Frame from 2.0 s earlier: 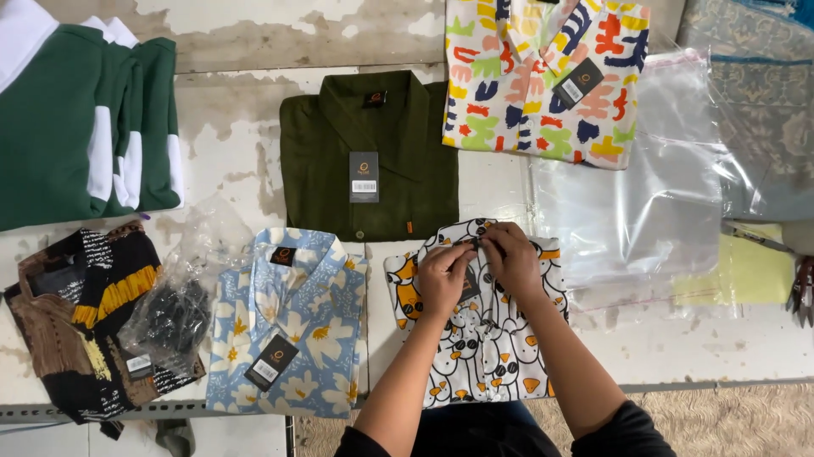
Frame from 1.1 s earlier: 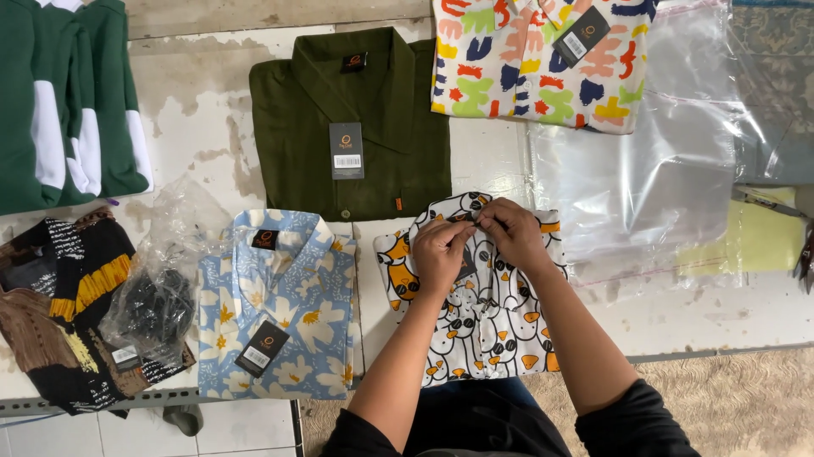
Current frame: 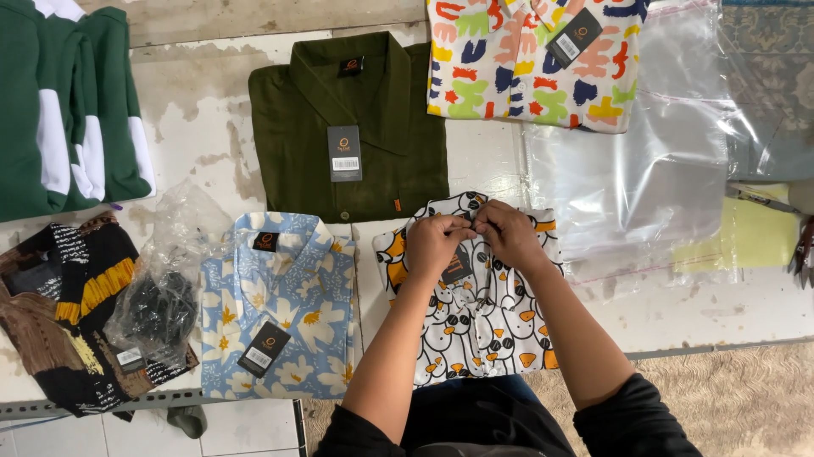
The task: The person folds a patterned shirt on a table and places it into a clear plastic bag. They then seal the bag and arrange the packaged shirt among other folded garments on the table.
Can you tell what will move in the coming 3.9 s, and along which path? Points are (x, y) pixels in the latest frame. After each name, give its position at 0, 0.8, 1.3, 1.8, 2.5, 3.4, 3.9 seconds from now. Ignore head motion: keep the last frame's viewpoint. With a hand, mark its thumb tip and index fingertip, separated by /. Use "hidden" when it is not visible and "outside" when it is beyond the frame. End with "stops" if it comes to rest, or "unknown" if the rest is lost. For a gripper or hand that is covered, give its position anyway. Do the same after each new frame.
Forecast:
white duck-print shirt: (471, 292) (474, 300) (475, 296) (475, 296) (474, 292) (440, 306) (474, 292)
left hand: (472, 226)/(469, 224) (479, 278)/(461, 263) (445, 309)/(450, 300) (454, 320)/(446, 281) (434, 362)/(425, 356) (417, 385)/(393, 364) (448, 376)/(444, 371)
right hand: (475, 220)/(482, 231) (492, 267)/(493, 266) (485, 316)/(481, 314) (480, 315)/(480, 296) (527, 333)/(535, 321) (519, 314)/(513, 295) (569, 312)/(569, 282)

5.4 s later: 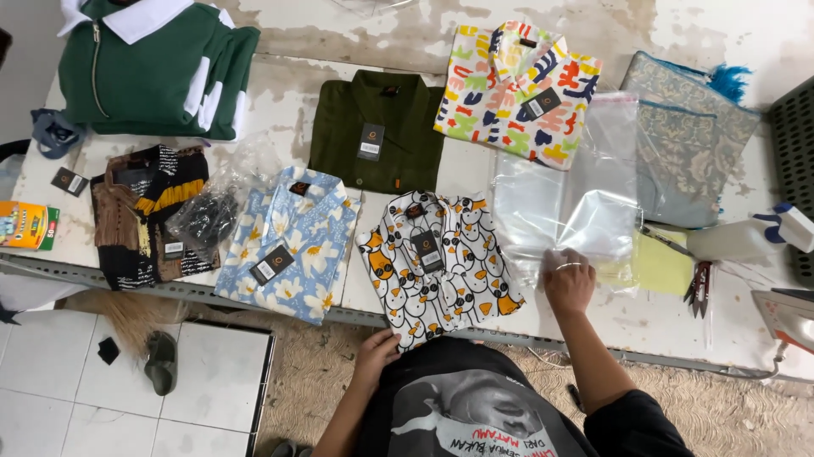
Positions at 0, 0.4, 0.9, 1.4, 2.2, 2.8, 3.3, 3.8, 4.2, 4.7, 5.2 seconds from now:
white duck-print shirt: (439, 269) (440, 267) (437, 268) (429, 267) (429, 267) (429, 267) (431, 266) (423, 280) (419, 252) (424, 236) (424, 236)
clear plastic bag: (565, 209) (564, 209) (564, 221) (504, 364) (411, 233) (438, 269) (433, 267) (424, 276) (407, 246) (419, 241) (424, 245)
left hand: (400, 336)/(394, 328) (395, 334)/(396, 327) (384, 332)/(389, 327) (435, 281)/(472, 323) (366, 270)/(340, 254) (389, 299)/(371, 285) (388, 283)/(383, 285) (381, 282)/(383, 280) (372, 250)/(375, 248) (371, 271)/(359, 264) (369, 275)/(363, 269)
right hand: (550, 269)/(547, 254) (549, 260)/(552, 238) (545, 286)/(544, 288) (438, 377)/(431, 359) (435, 310)/(430, 294) (507, 293)/(518, 288) (493, 296)/(496, 296) (464, 285)/(469, 274) (478, 264)/(478, 247) (492, 282)/(498, 280) (485, 300)/(501, 290)

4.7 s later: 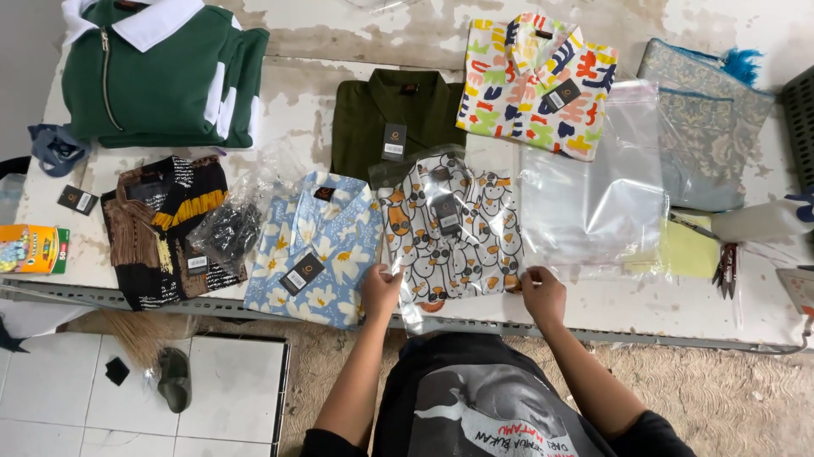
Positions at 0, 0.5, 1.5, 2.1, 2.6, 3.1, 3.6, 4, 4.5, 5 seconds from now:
clear plastic bag: (448, 239) (452, 242) (284, 298) (316, 402) outside (293, 411) (344, 253) (361, 224) (353, 215) (368, 174)
left hand: (402, 272)/(386, 266) (398, 276)/(391, 271) (262, 374)/(240, 373) unknown
right hand: (524, 276)/(528, 272) (521, 293)/(534, 283) (488, 233)/(483, 216) (492, 214)/(488, 216) (477, 233)/(474, 234) (565, 227)/(557, 230) (459, 228)/(409, 242) (434, 262)/(438, 239) (447, 236)/(443, 226) (438, 240)/(447, 232)

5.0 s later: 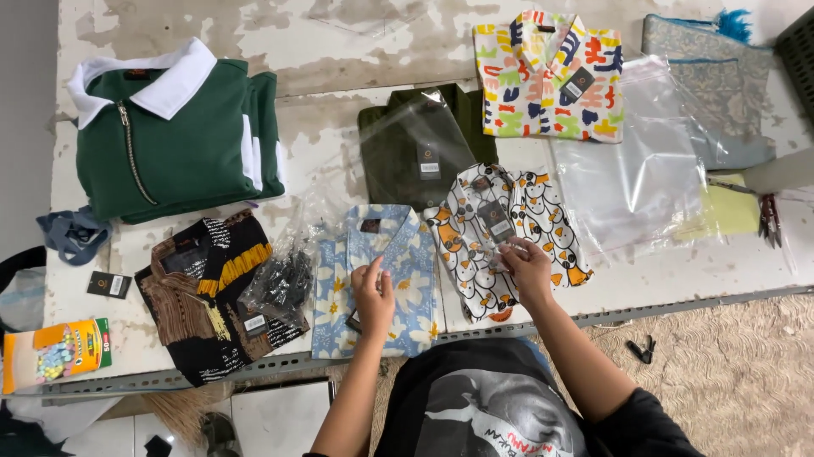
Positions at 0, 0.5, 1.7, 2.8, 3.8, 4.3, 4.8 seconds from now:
white duck-print shirt: (504, 242) (504, 242) (505, 239) (503, 239) (497, 241) (497, 241) (574, 257)
clear plastic bag: (417, 197) (440, 226) (441, 179) (444, 198) (441, 196) (427, 192) (441, 191)
left hand: (384, 273)/(384, 259) (423, 262)/(420, 243) (504, 259)/(465, 243) (503, 279)/(475, 256) (458, 257)/(451, 258) (441, 246)/(434, 245) (488, 265)/(462, 239)
right hand: (502, 248)/(507, 239) (529, 246)/(530, 241) (510, 277)/(507, 250) (538, 219)/(533, 224) (544, 221)/(561, 204) (532, 223)/(544, 210) (611, 241)/(623, 225)

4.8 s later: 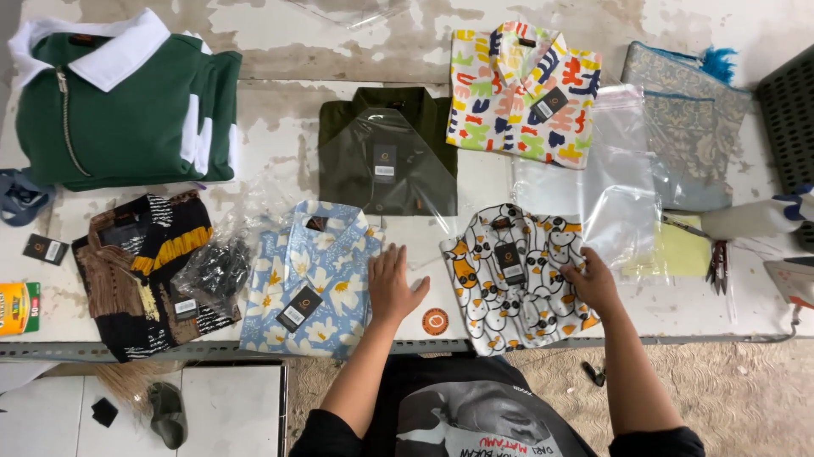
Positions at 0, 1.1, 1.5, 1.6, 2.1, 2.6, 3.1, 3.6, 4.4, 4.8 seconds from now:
white duck-print shirt: (521, 278) (536, 260) (534, 265) (532, 264) (536, 272) (530, 293) (526, 300) (499, 292) (484, 283) (477, 276)
clear plastic bag: (388, 197) (401, 192) (395, 195) (396, 195) (396, 196) (397, 198) (402, 199) stops
left hand: (425, 277)/(403, 248) (512, 287)/(538, 299) (449, 279)/(450, 268) (441, 278)/(433, 260) (443, 281)/(431, 260) (425, 254)/(423, 254) (427, 253)/(421, 253) (426, 262)/(423, 254) (431, 254)/(434, 233) (444, 259)/(447, 241)
right hand: (553, 269)/(570, 254) (508, 322)/(527, 284) (545, 292)/(542, 291) (549, 292)/(545, 292) (558, 308)/(556, 305) (560, 323)/(555, 320) (562, 334)/(552, 327) (542, 328)/(533, 325) (510, 313)/(504, 309) (494, 304)/(487, 300)

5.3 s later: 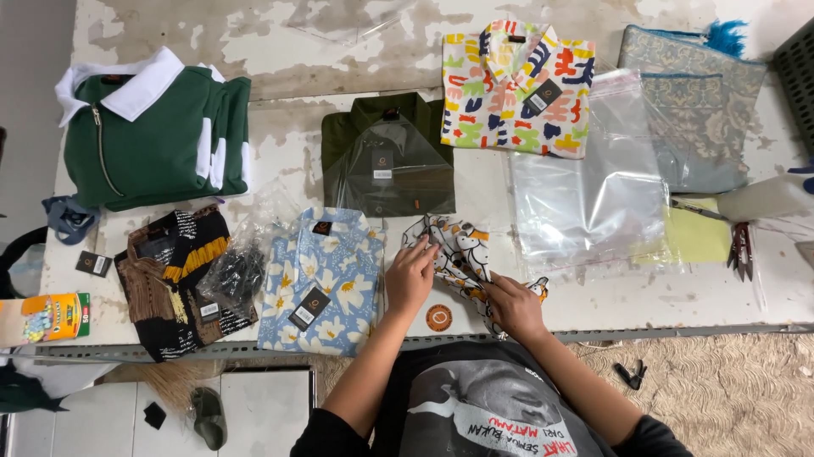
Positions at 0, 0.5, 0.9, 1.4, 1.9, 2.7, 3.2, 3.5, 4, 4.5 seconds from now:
white duck-print shirt: (468, 265) (456, 265) (459, 267) (464, 269) (460, 266) (451, 267) (452, 270) (452, 269) (450, 267) (447, 265)
clear plastic bag: (394, 206) (396, 215) (388, 211) (388, 212) (385, 211) (378, 214) (375, 193) stops
left hand: (428, 258)/(436, 247) (451, 272)/(461, 264) (435, 282)/(443, 266) (417, 279)/(386, 266) (403, 290)/(387, 275) (413, 305)/(392, 277) (465, 245)/(466, 230) (472, 230)/(471, 226) (468, 221)/(468, 218) (485, 227)/(486, 224)
right hand: (487, 292)/(482, 287) (475, 290)/(471, 287) (484, 267)/(482, 251) (438, 313)/(428, 287) (422, 301)/(413, 276) (413, 301)/(394, 284) (480, 233)/(489, 217) (480, 231)/(483, 218) (478, 232)/(478, 224) (477, 217)/(489, 212)

